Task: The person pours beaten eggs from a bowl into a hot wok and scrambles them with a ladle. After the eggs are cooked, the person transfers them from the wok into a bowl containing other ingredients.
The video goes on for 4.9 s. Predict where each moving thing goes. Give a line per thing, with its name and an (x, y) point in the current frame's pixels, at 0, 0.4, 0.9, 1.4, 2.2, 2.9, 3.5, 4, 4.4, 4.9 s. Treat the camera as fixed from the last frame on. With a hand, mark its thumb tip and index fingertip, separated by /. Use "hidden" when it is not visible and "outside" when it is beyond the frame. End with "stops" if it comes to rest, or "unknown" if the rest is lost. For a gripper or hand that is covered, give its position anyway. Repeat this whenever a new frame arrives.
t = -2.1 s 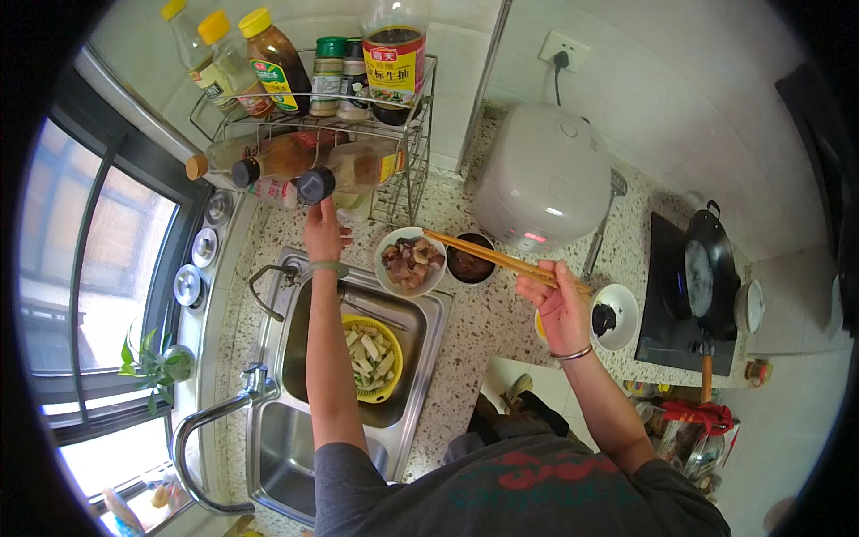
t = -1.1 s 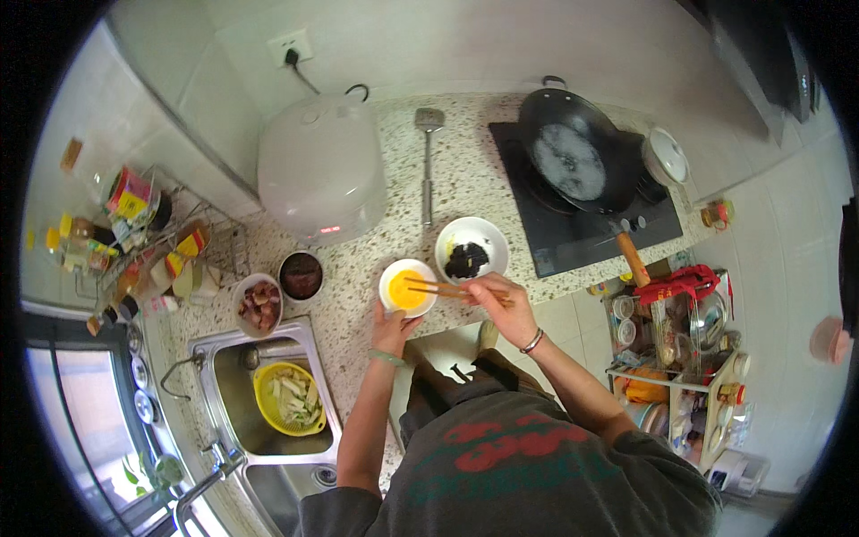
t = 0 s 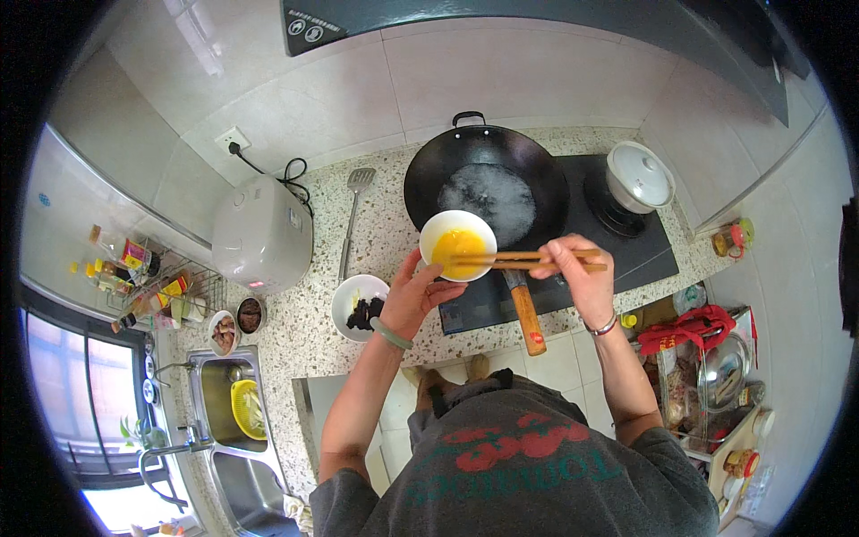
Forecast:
wooden chopsticks: (526, 260) (544, 234) (551, 223) (543, 209) (545, 214) (534, 189) (512, 197) (541, 211) (535, 190) (494, 190)
small white bowl with red pattern: (458, 246) (475, 234) (479, 222) (476, 216) (477, 213) (465, 179) (439, 189) (474, 198) (476, 169) (434, 176)
left hand: (436, 264)/(436, 247) (457, 244)/(453, 230) (462, 228)/(458, 217) (458, 224)/(456, 213) (460, 219)/(458, 209) (456, 181)/(451, 175) (429, 192)/(419, 184) (464, 199)/(454, 187) (467, 171)/(457, 163) (424, 179)/(414, 169)
right hand: (552, 246)/(544, 251) (581, 214)/(569, 224) (580, 200)/(569, 211) (574, 193)/(562, 205) (574, 192)/(562, 203) (551, 184)/(545, 186) (525, 191)/(519, 193) (556, 206)/(549, 209) (546, 187)/(541, 187) (505, 185)/(499, 185)

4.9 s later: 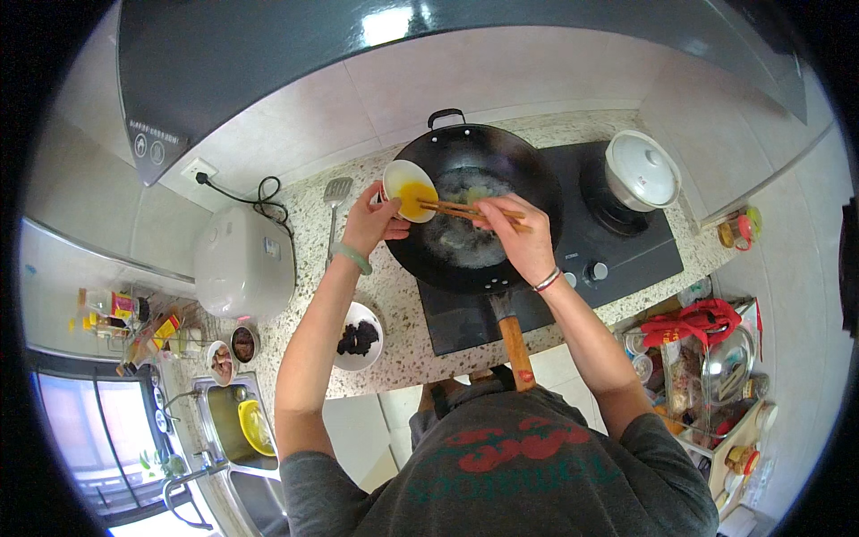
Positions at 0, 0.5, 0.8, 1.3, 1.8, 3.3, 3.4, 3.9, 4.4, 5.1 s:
wooden chopsticks: (474, 213) (518, 248) (537, 242) (494, 190) (467, 207) (513, 219) (511, 223) (524, 204) (509, 229) (409, 231)
small white bowl with red pattern: (409, 191) (452, 218) (474, 203) (443, 155) (410, 182) (443, 168) (441, 169) (441, 177) (399, 198) (333, 266)
left hand: (398, 199)/(388, 184) (436, 224)/(427, 202) (457, 210)/(447, 187) (432, 166)/(418, 148) (399, 199)/(390, 160) (411, 188)/(438, 141) (409, 188)/(436, 141) (409, 195)/(422, 142) (392, 220)/(380, 194) (337, 284)/(337, 264)
right hand: (486, 208)/(480, 206) (533, 244)/(526, 242) (550, 240)/(545, 237) (505, 190)/(502, 185) (478, 205)/(475, 200) (524, 214)/(524, 214) (524, 216)/(523, 216) (539, 195)/(530, 196) (519, 223)/(518, 223) (445, 244)/(442, 235)

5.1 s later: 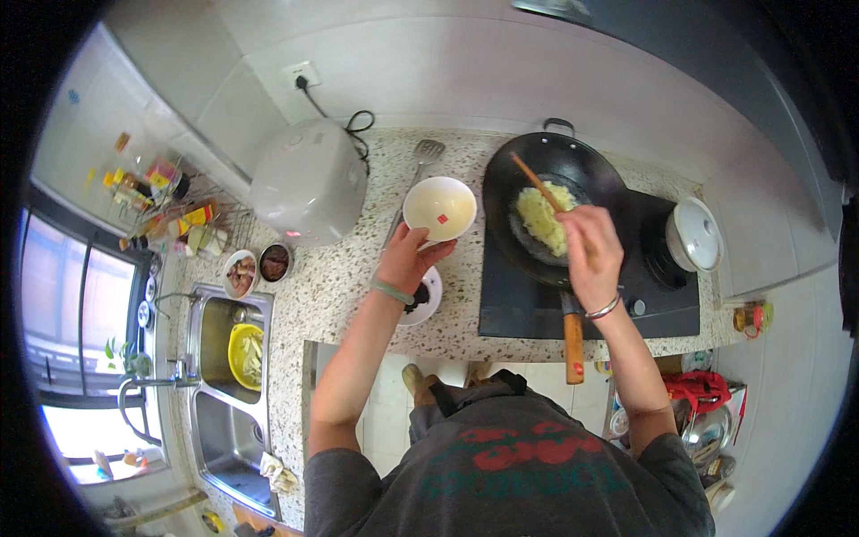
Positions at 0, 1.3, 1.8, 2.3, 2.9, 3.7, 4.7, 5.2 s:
wooden chopsticks: (552, 201) (238, 408) (239, 452) (263, 452) (257, 454) (257, 454) hidden hidden
small white bowl with red pattern: (439, 209) (248, 396) (261, 439) (291, 439) (265, 452) (253, 448) stops
steel ladle: hidden hidden hidden hidden hidden hidden (254, 349) (512, 344)
left hand: (426, 230)/(427, 213) (246, 416)/(244, 404) (260, 452)/(258, 447) (290, 451)/(286, 452) (264, 463)/(258, 465) (245, 401)/(245, 392) (291, 388)/(312, 371) (531, 374)/(548, 370)
right hand: (568, 226)/(569, 217) (265, 415)/(250, 416) (263, 449)/(254, 453) (284, 449)/(279, 453) (240, 347)/(242, 345) (303, 313)/(303, 306) (297, 386)/(298, 392) (543, 405)/(547, 393)

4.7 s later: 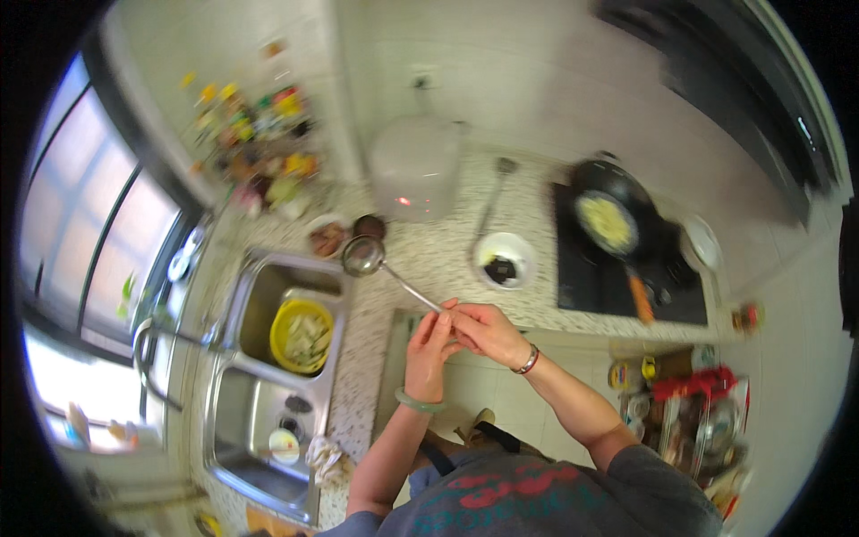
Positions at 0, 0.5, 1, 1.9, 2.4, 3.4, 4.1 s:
steel ladle: (396, 278) (625, 264) (655, 230) (615, 224) (631, 221) (637, 216) (625, 233)
left hand: (442, 315)/(454, 305) (638, 284)/(641, 291) (625, 291)/(614, 294) (635, 299)/(633, 306) stops
right hand: (450, 312)/(440, 325) (649, 307)/(649, 298) (665, 257)/(664, 249) (627, 252)/(622, 239) (639, 242)/(636, 232) (652, 234)/(647, 227) (632, 230)/(626, 229)

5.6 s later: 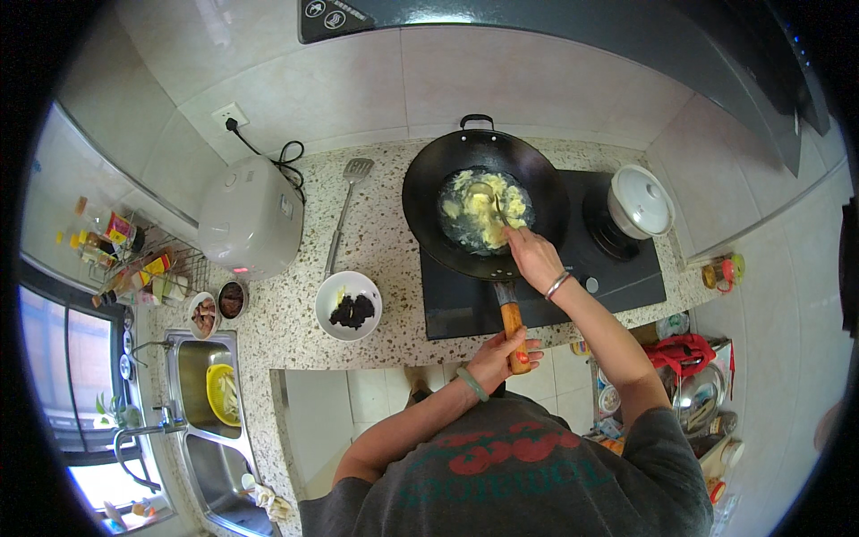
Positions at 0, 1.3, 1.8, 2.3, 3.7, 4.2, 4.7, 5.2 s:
steel ladle: (499, 215) (515, 223) (474, 226) (470, 213) (513, 237) (507, 195) (507, 200) (517, 230)
right hand: (514, 243)/(510, 232) (537, 263)/(529, 246) (489, 257)/(481, 239) (490, 244)/(480, 228) (523, 237)/(519, 234) (517, 201)/(511, 195) (522, 216)/(520, 208) (539, 221)/(527, 225)

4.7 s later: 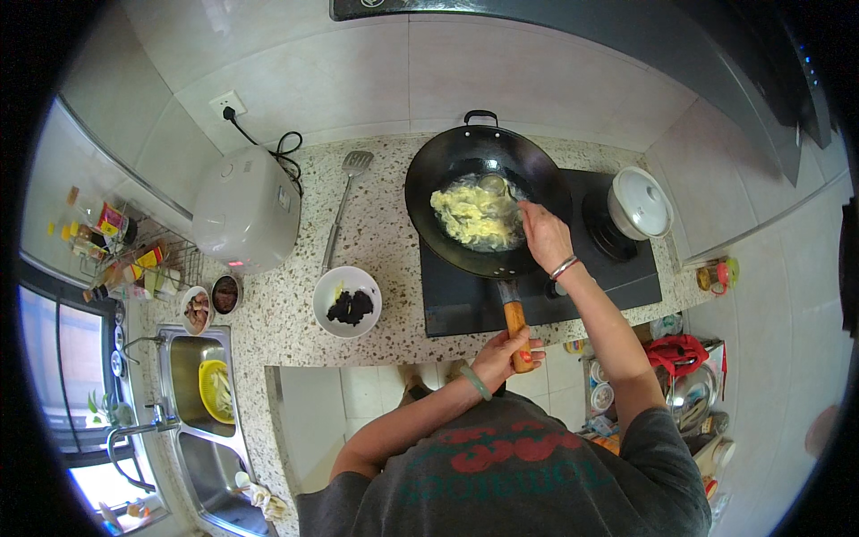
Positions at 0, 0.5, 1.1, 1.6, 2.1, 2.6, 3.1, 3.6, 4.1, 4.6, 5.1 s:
steel ladle: (511, 197) (520, 228) (521, 212) (496, 218) (522, 201) (521, 215) (519, 202) (529, 201) (529, 213) (532, 215) (545, 216)
right hand: (526, 214)/(524, 206) (543, 219)/(530, 223) (546, 232)/(541, 223) (515, 250)/(507, 236) (544, 221)/(538, 211) (557, 207)/(545, 210) (541, 244)/(530, 231) (555, 223)/(551, 218) (544, 223)/(544, 220) (548, 224)/(550, 221) (569, 214)/(566, 216)

